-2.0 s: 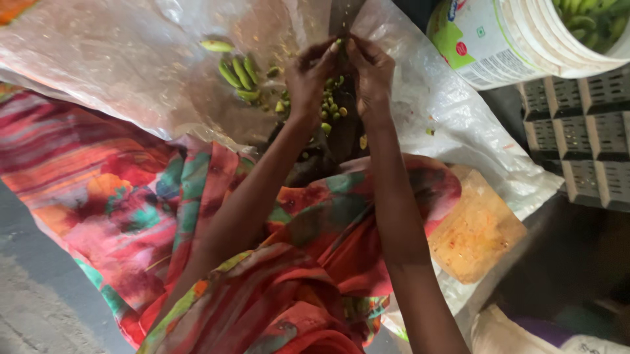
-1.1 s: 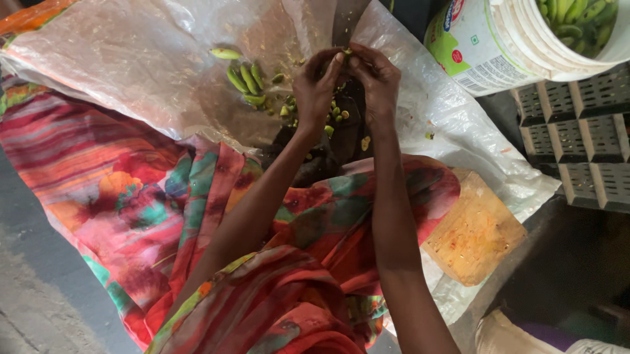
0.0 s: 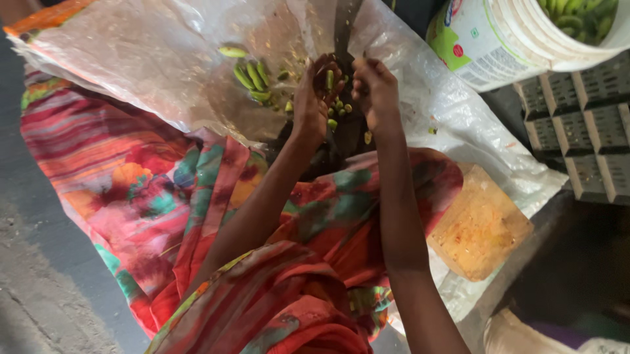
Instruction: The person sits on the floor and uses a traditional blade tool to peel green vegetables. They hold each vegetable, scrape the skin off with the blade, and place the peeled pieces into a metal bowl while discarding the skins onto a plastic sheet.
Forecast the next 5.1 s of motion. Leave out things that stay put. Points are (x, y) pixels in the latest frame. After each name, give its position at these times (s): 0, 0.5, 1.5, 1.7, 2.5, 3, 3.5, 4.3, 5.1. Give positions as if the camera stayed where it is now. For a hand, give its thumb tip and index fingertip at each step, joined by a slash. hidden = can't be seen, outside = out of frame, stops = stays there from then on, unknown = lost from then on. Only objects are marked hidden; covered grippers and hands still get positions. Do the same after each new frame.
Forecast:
small green banana: (330, 80) (340, 65) (348, 36) (338, 64) hidden hidden hidden hidden hidden
small green banana: (263, 72) (263, 72) (263, 72) (263, 72) (274, 69) (280, 68) (365, 57) (349, 64) (359, 61)
left hand: (312, 62)/(327, 52) (317, 63)/(321, 41) (336, 47)/(337, 40) (332, 59)/(334, 58) (259, 72)/(252, 65) (289, 68)/(285, 55) (330, 69)/(326, 52) (328, 66)/(330, 60) (333, 64)/(333, 58)
right hand: (359, 64)/(356, 64) (347, 66)/(348, 59) (354, 45)/(353, 35) (350, 60)/(345, 55) (507, 11)/outside (402, 61)/(397, 53) (362, 62)/(367, 43) (350, 61)/(349, 60) (354, 58)/(358, 51)

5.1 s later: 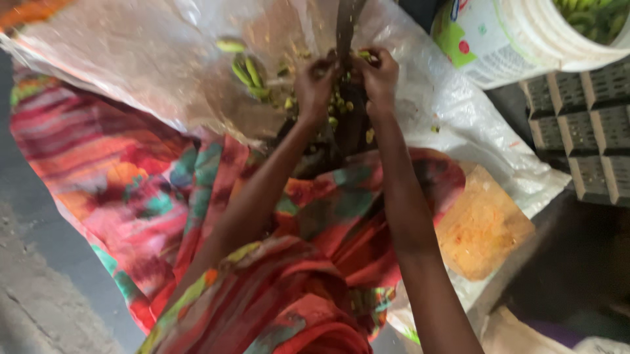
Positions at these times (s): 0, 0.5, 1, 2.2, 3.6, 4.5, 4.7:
small green banana: (364, 56) (351, 56) (357, 47) (358, 51) (350, 60) (344, 68) (342, 64)
left hand: (338, 59)/(337, 53) (344, 56)/(343, 50) (348, 47)/(348, 33) (346, 46)/(345, 38) (332, 53)/(338, 54) (334, 60)/(336, 56) (334, 64)/(338, 61)
right hand: (358, 52)/(363, 46) (356, 55)/(357, 40) (365, 42)/(362, 30) (362, 45)/(361, 34) (355, 54)/(352, 44) (348, 57)/(343, 57) (356, 57)/(350, 58)

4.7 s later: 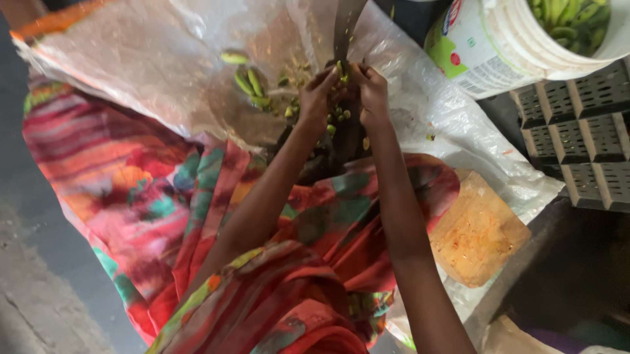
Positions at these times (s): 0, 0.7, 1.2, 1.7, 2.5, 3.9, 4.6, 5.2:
small green banana: (342, 71) (353, 87) (356, 59) (357, 54) (349, 72) hidden hidden hidden
small green banana: (254, 81) (254, 81) (254, 81) (254, 81) (254, 81) (288, 77) (365, 77) (368, 63)
left hand: (333, 71)/(337, 68) (313, 74)/(335, 72) (347, 60)/(347, 52) (347, 55)/(349, 50) (340, 65)/(338, 57) (290, 84)/(277, 76) (340, 92)/(333, 72) (352, 67)/(350, 51)
right hand: (354, 65)/(349, 66) (340, 94)/(344, 82) (361, 60)/(359, 48) (364, 53)/(362, 44) (356, 64)/(354, 57) (461, 66)/(461, 57) (374, 79)/(377, 67) (371, 66)/(374, 51)

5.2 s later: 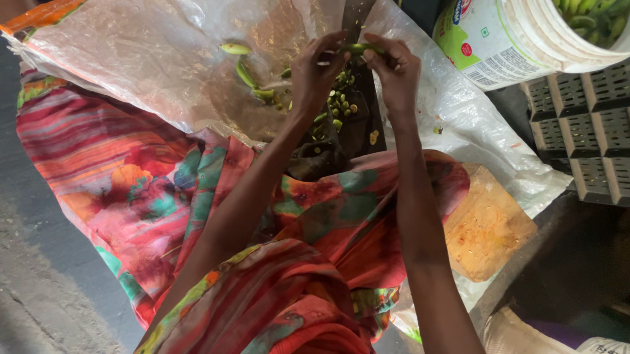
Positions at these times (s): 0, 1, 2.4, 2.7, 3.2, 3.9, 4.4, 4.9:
small green banana: (362, 49) (361, 40) (360, 33) (355, 36) (351, 43) (348, 53) (355, 45) (347, 59)
left hand: (347, 53)/(345, 35) (344, 45)/(347, 38) (348, 42)/(349, 31) (344, 39)/(346, 29) (341, 43)/(341, 37) (334, 49)/(341, 48) (350, 43)/(351, 37) (342, 55)/(344, 54)
right hand: (368, 51)/(371, 35) (364, 45)/(366, 31) (366, 34)/(364, 21) (364, 34)/(362, 20) (361, 36)/(354, 33) (356, 51)/(351, 43) (364, 41)/(364, 28) (357, 52)/(352, 48)

